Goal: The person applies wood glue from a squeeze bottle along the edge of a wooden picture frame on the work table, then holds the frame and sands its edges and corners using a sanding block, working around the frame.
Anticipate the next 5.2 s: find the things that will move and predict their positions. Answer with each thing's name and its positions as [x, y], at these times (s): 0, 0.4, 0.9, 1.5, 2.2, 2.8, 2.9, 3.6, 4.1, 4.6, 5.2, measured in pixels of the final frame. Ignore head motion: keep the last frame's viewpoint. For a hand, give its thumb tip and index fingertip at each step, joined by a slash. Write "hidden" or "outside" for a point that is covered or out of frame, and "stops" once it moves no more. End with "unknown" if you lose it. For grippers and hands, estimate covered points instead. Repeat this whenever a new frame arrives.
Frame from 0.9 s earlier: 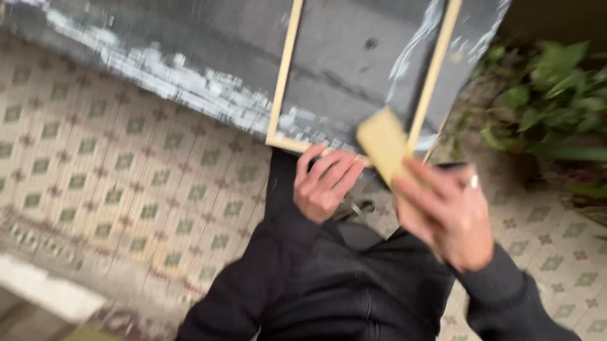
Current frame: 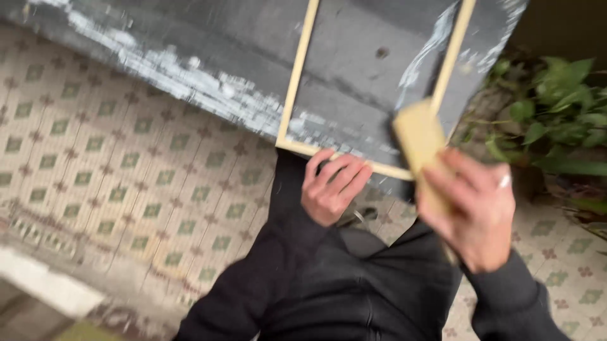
light wooden picture frame: [377, 57] [374, 64] [366, 69] [379, 65] [373, 72] [369, 64] [374, 69] [370, 64] [369, 61] [372, 67] [358, 65]
tan sanding block: [434, 178] [407, 187] [407, 175] [430, 196] [423, 171] [419, 193] [433, 169] [423, 185] [418, 188] [418, 197] [510, 225]
left hand: [359, 177]/[367, 165] [357, 182]/[368, 170] [355, 183]/[364, 168] [360, 182]/[367, 172] [354, 186]/[363, 174] [354, 181]/[361, 171] [355, 188]/[363, 174] [354, 180]/[361, 170] [352, 179]/[361, 167] [353, 181]/[362, 170] [373, 196]/[367, 167]
right hand: [423, 199]/[431, 168] [395, 212]/[398, 185] [402, 203]/[400, 171] [418, 217]/[418, 188] [411, 206]/[411, 174] [412, 222]/[411, 189] [423, 190]/[428, 160] [427, 209]/[425, 180] [417, 213]/[420, 184] [414, 225]/[412, 194] [496, 249]/[527, 231]

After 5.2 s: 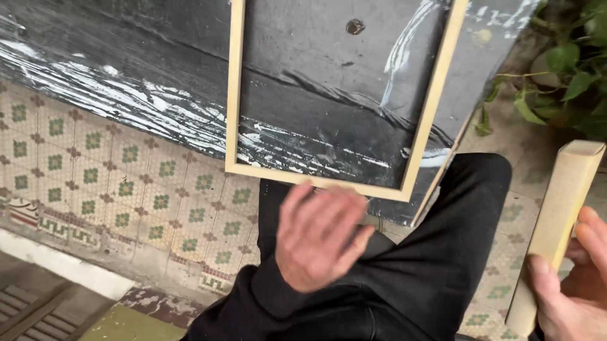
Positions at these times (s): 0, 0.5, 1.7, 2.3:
light wooden picture frame: [340, 62] [343, 66] [333, 92] [339, 95]
tan sanding block: [555, 237] [513, 256] [513, 270] [528, 267]
left hand: [370, 227]/[359, 199] [403, 241]/[400, 201] [363, 222]/[380, 203] [376, 216]/[390, 192]
right hand: [534, 265]/[579, 246] [498, 266]/[538, 241] [536, 305]/[534, 242] [533, 298]/[554, 236]

